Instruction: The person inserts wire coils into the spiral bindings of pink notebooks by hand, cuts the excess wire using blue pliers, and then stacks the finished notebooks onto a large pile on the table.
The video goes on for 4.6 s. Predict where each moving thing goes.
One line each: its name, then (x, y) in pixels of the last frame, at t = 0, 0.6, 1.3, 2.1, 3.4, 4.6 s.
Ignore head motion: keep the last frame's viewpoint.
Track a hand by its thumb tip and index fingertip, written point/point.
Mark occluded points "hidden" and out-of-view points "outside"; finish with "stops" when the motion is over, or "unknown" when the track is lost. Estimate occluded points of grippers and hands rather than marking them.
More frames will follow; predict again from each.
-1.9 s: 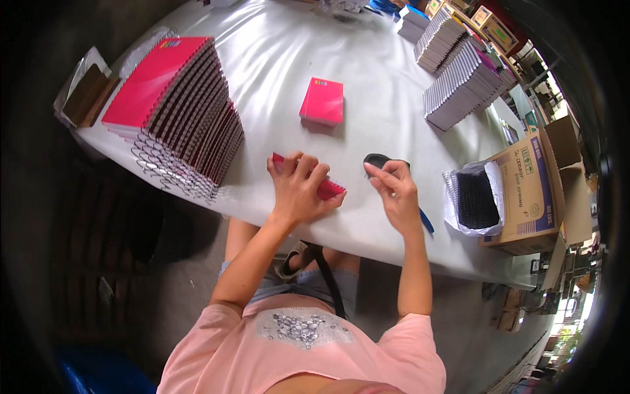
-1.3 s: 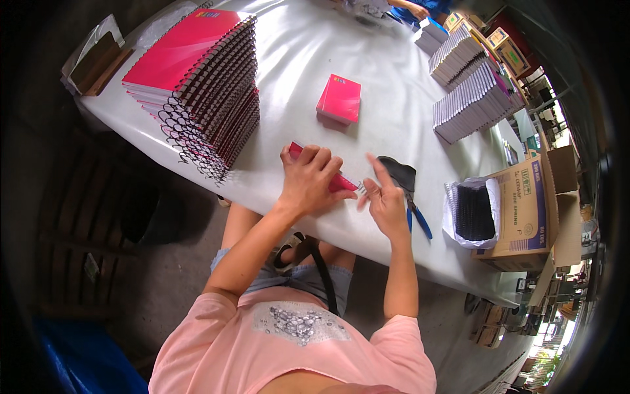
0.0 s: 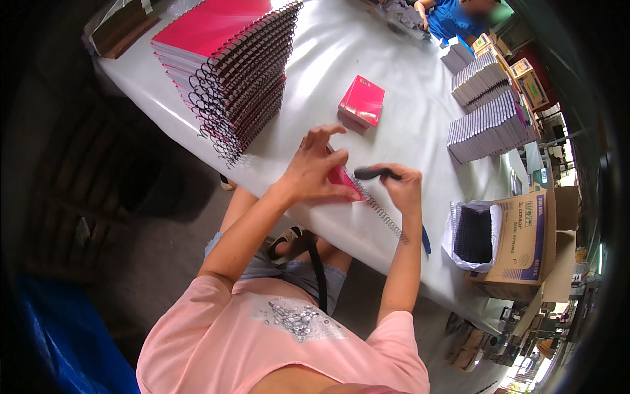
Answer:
pink notebook: (341, 175) (344, 178) (345, 177) (333, 170) (378, 177) (229, 13)
black rubber pad: (377, 173) (398, 179) (369, 152) (375, 161) stops
blue-handled pliers: (425, 238) (425, 238) (425, 238) (366, 208) (424, 237) (424, 237)
black wire coil: (378, 210) (369, 190) (358, 175) (358, 168) (396, 164) (203, 2)
left hand: (354, 197)/(338, 169) (351, 187)/(327, 133) (348, 175)/(324, 138) (346, 166)/(325, 128) (347, 170)/(317, 116) (141, 72)/(120, 51)
right hand: (382, 179)/(375, 167) (385, 171)/(382, 164) (382, 165)/(381, 148) (355, 212)/(369, 188) (402, 207)/(417, 179) (382, 101)/(409, 102)

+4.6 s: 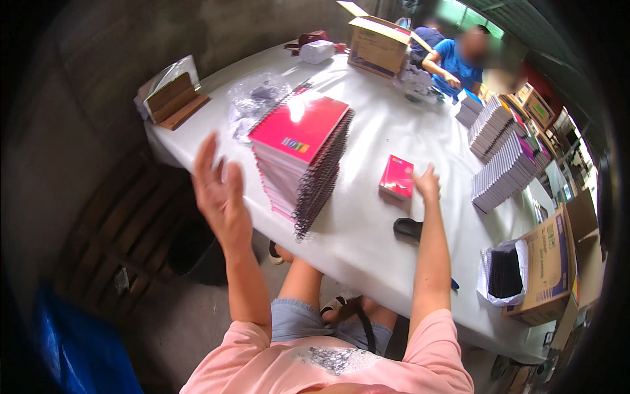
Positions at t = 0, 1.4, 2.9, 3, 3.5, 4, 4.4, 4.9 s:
pink notebook: (398, 176) (375, 246) (382, 246) (383, 246) (385, 248) (382, 250) stops
black rubber pad: (408, 229) (408, 229) (408, 229) (408, 229) (407, 225) (414, 260) (419, 256) (392, 234)
black wire coil: hidden (477, 245) (413, 260) (418, 266) (422, 272) (425, 283) (417, 268) (404, 260)
left hand: (233, 163)/(206, 138) (396, 255)/(385, 240) (405, 262)/(388, 239) (404, 261)/(388, 239) (400, 263)/(385, 236) (401, 265)/(383, 239) (398, 261)/(381, 232) (393, 260)/(368, 216)
right hand: (408, 171)/(431, 166) (481, 256)/(481, 248) (409, 267)/(409, 254) (411, 262)/(411, 249) (422, 232)/(416, 218) (417, 255)/(412, 248) (417, 245)/(414, 233) (400, 239)/(393, 227)

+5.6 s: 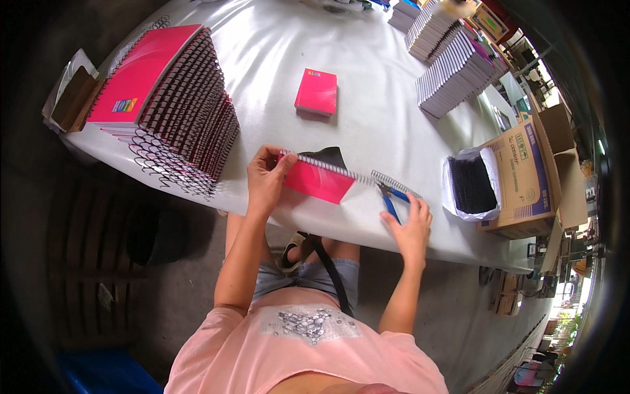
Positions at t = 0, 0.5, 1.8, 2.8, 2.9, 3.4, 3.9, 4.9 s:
pink notebook: (315, 179) (312, 165) (321, 156) (122, 33) (127, 68) (141, 72) stops
pink notebook: (317, 91) (317, 91) (317, 91) (317, 91) (317, 91) (317, 91) (317, 91) (312, 180)
blue-handled pliers: (392, 199) (384, 201) (365, 187) hidden hidden hidden (371, 198) (371, 198)
black wire coil: (328, 166) (334, 156) (327, 125) (153, 10) (140, 82) (166, 72) (166, 72) hidden
black wire coil: (396, 184) (396, 184) (396, 184) (396, 184) (396, 184) (396, 184) (395, 158) (341, 184)
left hand: (297, 155)/(290, 156) (315, 170)/(308, 156) (280, 160)/(242, 137) (52, 66)/(57, 43) (90, 82)/(96, 60) (95, 114)/(88, 85) (321, 147)/(303, 115) (327, 196)/(326, 159)
right hand: (391, 210)/(406, 191) (385, 211)/(395, 197) (360, 202)/(365, 181) outside (177, 6)/outside (225, 15)/(235, 13) (400, 171)/(404, 159) (332, 188)/(333, 172)

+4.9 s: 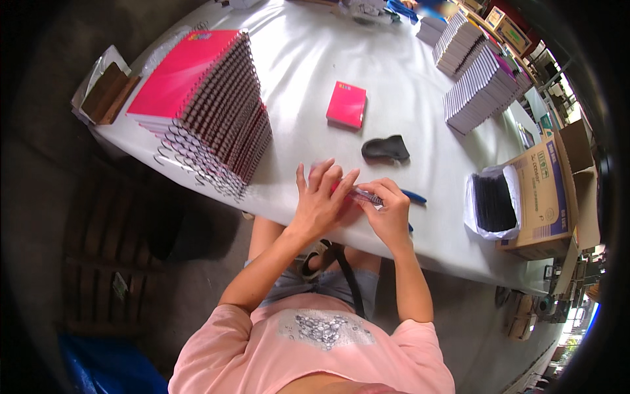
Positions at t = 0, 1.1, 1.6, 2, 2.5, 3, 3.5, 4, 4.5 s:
pink notebook: (340, 191) (353, 190) (360, 193) (347, 200) (344, 198) (347, 201) (349, 203) (344, 184) (333, 182)
black rubber pad: (385, 149) (385, 149) (385, 149) (395, 145) (382, 187) (386, 179) (333, 190) (405, 154) (405, 154)
blue-handled pliers: (411, 202) (411, 202) (411, 202) (411, 202) (411, 202) (411, 202) (411, 202) (403, 201) (362, 205)
black wire coil: (367, 196) (398, 201) (389, 202) (391, 235) (384, 216) (368, 208) (365, 209) (346, 171) (346, 175)
left hand: (353, 208)/(354, 171) (379, 203)/(360, 184) (377, 205)/(356, 180) (365, 213)/(340, 187) (366, 214)/(340, 189) (362, 212)/(330, 168) (357, 208)/(314, 162) (329, 176)/(303, 152) (330, 177)/(276, 148)
right hand: (358, 199)/(360, 184) (396, 201)/(392, 194) (393, 203)/(387, 187) (399, 154)/(391, 137) (381, 199)/(373, 188) (375, 188)/(365, 173) (349, 178)/(338, 166) (399, 221)/(420, 197) (354, 224)/(371, 182)

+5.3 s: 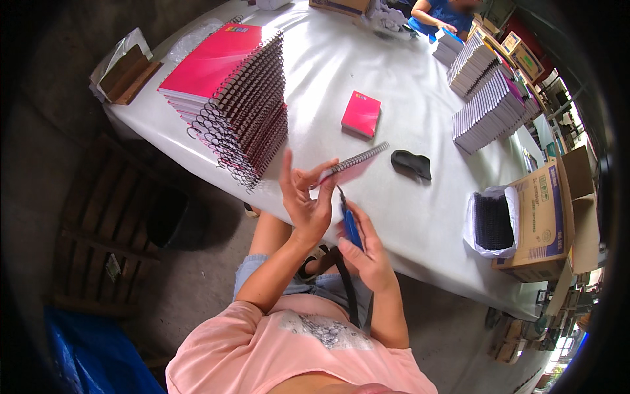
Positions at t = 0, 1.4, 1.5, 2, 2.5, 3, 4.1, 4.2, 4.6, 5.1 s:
pink notebook: (340, 172) (219, 61) (221, 60) (215, 59) stops
pink notebook: (361, 113) (361, 113) (361, 113) (360, 112) (347, 178) (344, 183) (355, 186) (356, 186) (357, 187) (361, 190)
blue-handled pliers: (349, 219) (430, 230) stops
black wire coil: (356, 160) (165, 45) (169, 43) (170, 45) hidden hidden hidden hidden hidden hidden
black wire coil: hidden hidden hidden hidden hidden (470, 204) (389, 199) stops
left hand: (334, 178)/(291, 149) (204, 89)/(175, 61) (206, 89)/(172, 63) (132, 292)/(83, 260) (374, 198)/(375, 163) (374, 196)/(358, 177) (375, 199)/(363, 175) (377, 200)/(364, 173) (381, 207)/(365, 166) (380, 205)/(361, 181)
right hand: (350, 236)/(348, 206) (256, 28)/(262, 28) (261, 21)/(264, 23) (356, 123)/(382, 121) (363, 188)/(363, 165) (470, 211)/(476, 206) (393, 199)/(388, 190) (392, 199)/(386, 192) (392, 195)/(389, 185) (392, 201)/(385, 194)

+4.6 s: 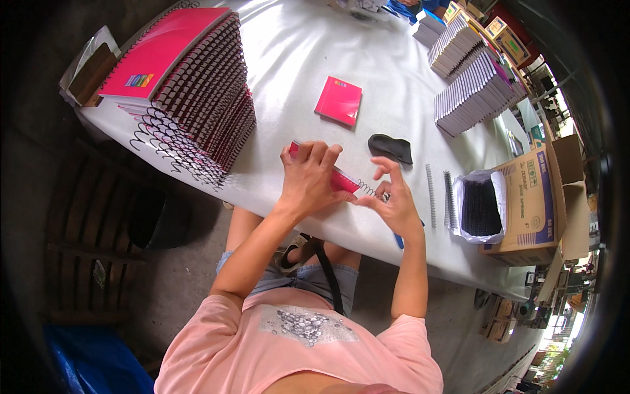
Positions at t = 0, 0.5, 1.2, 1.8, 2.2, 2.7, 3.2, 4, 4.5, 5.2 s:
pink notebook: (332, 174) (336, 177) (328, 185) (328, 183) (331, 180) (331, 179) (335, 177) (340, 151) (340, 162) outside
black rubber pad: (390, 149) (390, 149) (370, 191) (356, 191) (373, 167) (325, 152) (352, 153) stops
blue-handled pliers: (401, 234) (401, 234) (401, 234) (401, 234) (401, 234) (401, 234) (397, 216) (348, 210) (383, 212) hidden
black wire coil: (372, 192) (368, 190) (369, 222) (371, 216) (356, 191) (340, 178) (347, 167) (349, 154) (349, 142) outside
left hand: (358, 196)/(338, 153) (356, 194)/(335, 169) (342, 204)/(321, 176) (344, 199)/(321, 169) (339, 190)/(315, 144) (337, 190)/(300, 139) (317, 157)/(311, 149) (327, 176)/(321, 166) (301, 148)/(284, 129) (85, 119)/(69, 94)
right hand: (368, 183)/(365, 173) (369, 190)/(362, 182) (356, 194)/(350, 186) (362, 185)/(353, 173) (355, 168)/(349, 156) (338, 158)/(326, 147) (390, 229)/(409, 208) (343, 222)/(352, 189) (377, 221)/(387, 200) outside

